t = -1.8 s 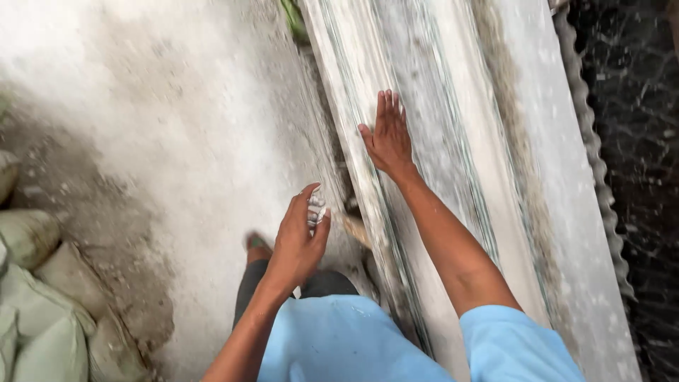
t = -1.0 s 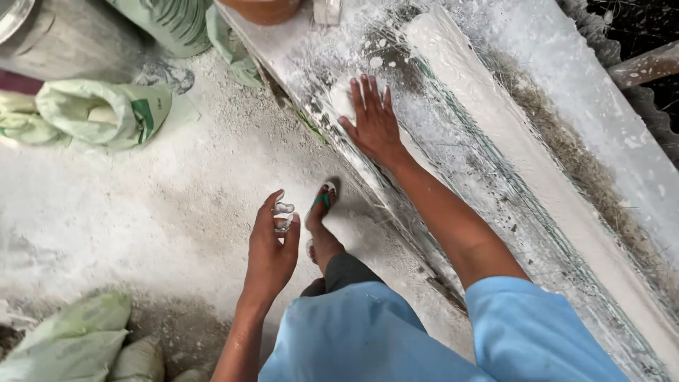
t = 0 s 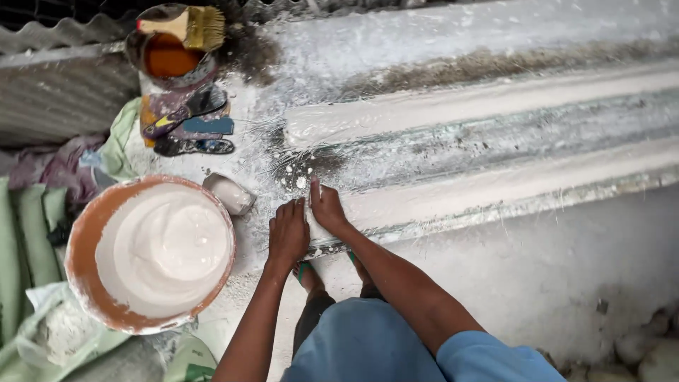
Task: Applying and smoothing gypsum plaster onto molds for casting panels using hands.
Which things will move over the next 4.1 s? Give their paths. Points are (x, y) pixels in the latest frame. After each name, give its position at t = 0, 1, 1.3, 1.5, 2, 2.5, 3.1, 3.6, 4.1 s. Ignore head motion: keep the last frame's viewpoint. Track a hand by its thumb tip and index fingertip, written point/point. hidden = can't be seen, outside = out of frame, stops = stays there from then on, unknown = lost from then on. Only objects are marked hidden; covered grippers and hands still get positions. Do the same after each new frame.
left hand: (305, 224)/(303, 200) (274, 212)/(294, 201) (327, 205)/(341, 196) (398, 192)/(409, 184) (553, 167)/(557, 158) (661, 160)/(664, 150) outside outside outside
right hand: (313, 180)/(310, 209) (336, 216)/(352, 194) (356, 216)/(371, 194) (427, 200)/(445, 187) (570, 179)/(579, 166) outside outside outside outside

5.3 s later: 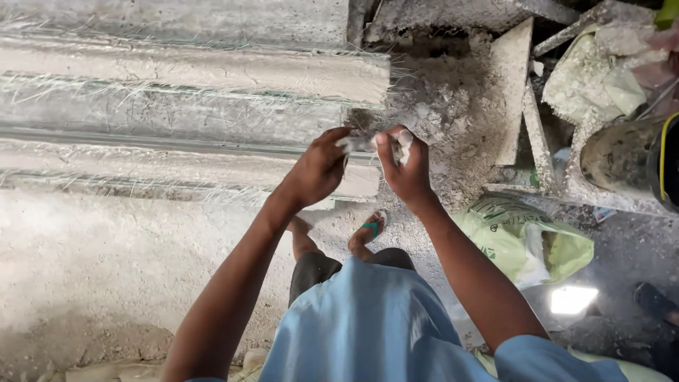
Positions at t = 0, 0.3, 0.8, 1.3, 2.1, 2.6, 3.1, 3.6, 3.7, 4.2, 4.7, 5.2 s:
left hand: (348, 157)/(355, 164) (330, 146)/(346, 137) (295, 158)/(296, 153) (329, 179)/(325, 157) (391, 192)/(397, 166) (391, 183)/(390, 185) (346, 179)/(343, 180) (378, 195)/(368, 171) (380, 193)/(371, 168) (384, 202)/(383, 206) (349, 215)/(351, 216) (319, 211)/(327, 212)
right hand: (380, 137)/(379, 148) (374, 135)/(360, 135) (342, 172)/(332, 164) (380, 175)/(377, 172) (405, 166)/(411, 167) (433, 181)/(442, 185) (386, 187)/(387, 177) (386, 176)/(395, 170) (386, 174)/(396, 166) (383, 165)/(394, 156) (382, 191)/(378, 170) (322, 186)/(300, 164)

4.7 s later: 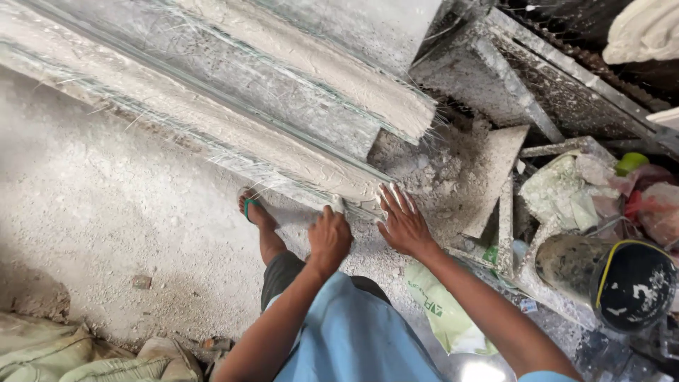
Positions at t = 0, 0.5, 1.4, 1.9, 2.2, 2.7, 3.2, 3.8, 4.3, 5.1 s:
left hand: (341, 223)/(339, 225) (322, 206)/(325, 210) (334, 217)/(335, 222) (329, 203)/(327, 202) (318, 200)/(314, 195) (265, 172)/(259, 163) (177, 130)/(171, 121) (80, 68)/(93, 72) (102, 109)/(108, 112) (21, 54)/(18, 58)
right hand: (380, 220)/(384, 201) (332, 185)/(325, 156) (392, 213)/(387, 186) (333, 188)/(324, 159) (318, 183)/(310, 154) (269, 153)/(253, 124) (186, 109)/(163, 80) (121, 75)/(109, 44) (186, 107)/(168, 75) (27, 39)/outside

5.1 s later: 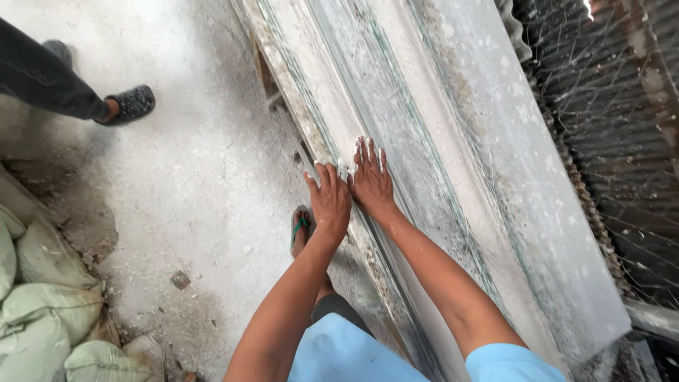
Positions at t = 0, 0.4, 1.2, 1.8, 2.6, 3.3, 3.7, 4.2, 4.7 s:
left hand: (341, 185)/(331, 176) (333, 111)/(325, 108) outside outside outside outside outside (234, 14)/outside (265, 246)/(273, 228)
right hand: (350, 174)/(359, 145) (343, 103)/(352, 71) outside outside outside outside outside (330, 88)/(360, 75) (368, 306)/(397, 300)

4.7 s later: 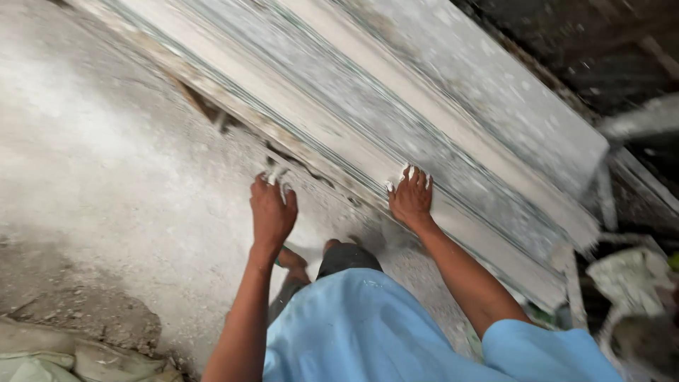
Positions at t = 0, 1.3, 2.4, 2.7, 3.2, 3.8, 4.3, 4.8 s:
left hand: (292, 192)/(286, 177) (501, 327)/(496, 312) (475, 343)/(464, 333) (434, 326)/(422, 319) (359, 300)/(345, 290) (334, 295)/(319, 283) (327, 287)/(314, 281) (324, 289)/(315, 285)
right hand: (392, 187)/(409, 167) (590, 278)/(585, 282) (508, 281)/(514, 271) (454, 253)/(455, 237) (357, 195)/(352, 168) (331, 92)/(327, 95) (354, 192)/(350, 179) (341, 191)/(333, 166)

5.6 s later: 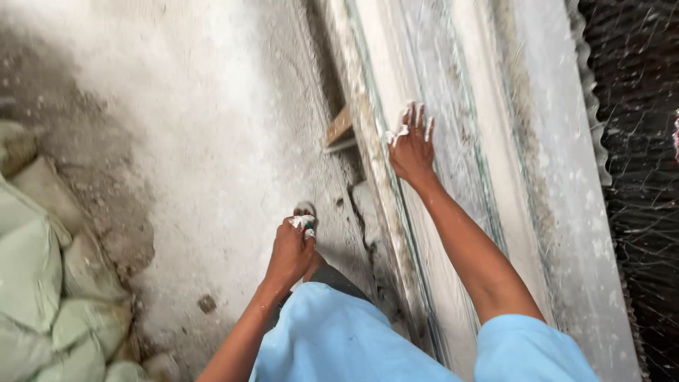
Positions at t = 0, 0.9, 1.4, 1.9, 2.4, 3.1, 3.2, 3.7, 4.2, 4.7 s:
left hand: (311, 238)/(312, 220) outside outside outside outside outside outside outside outside outside
right hand: (390, 139)/(406, 117) outside outside outside outside outside outside outside outside outside

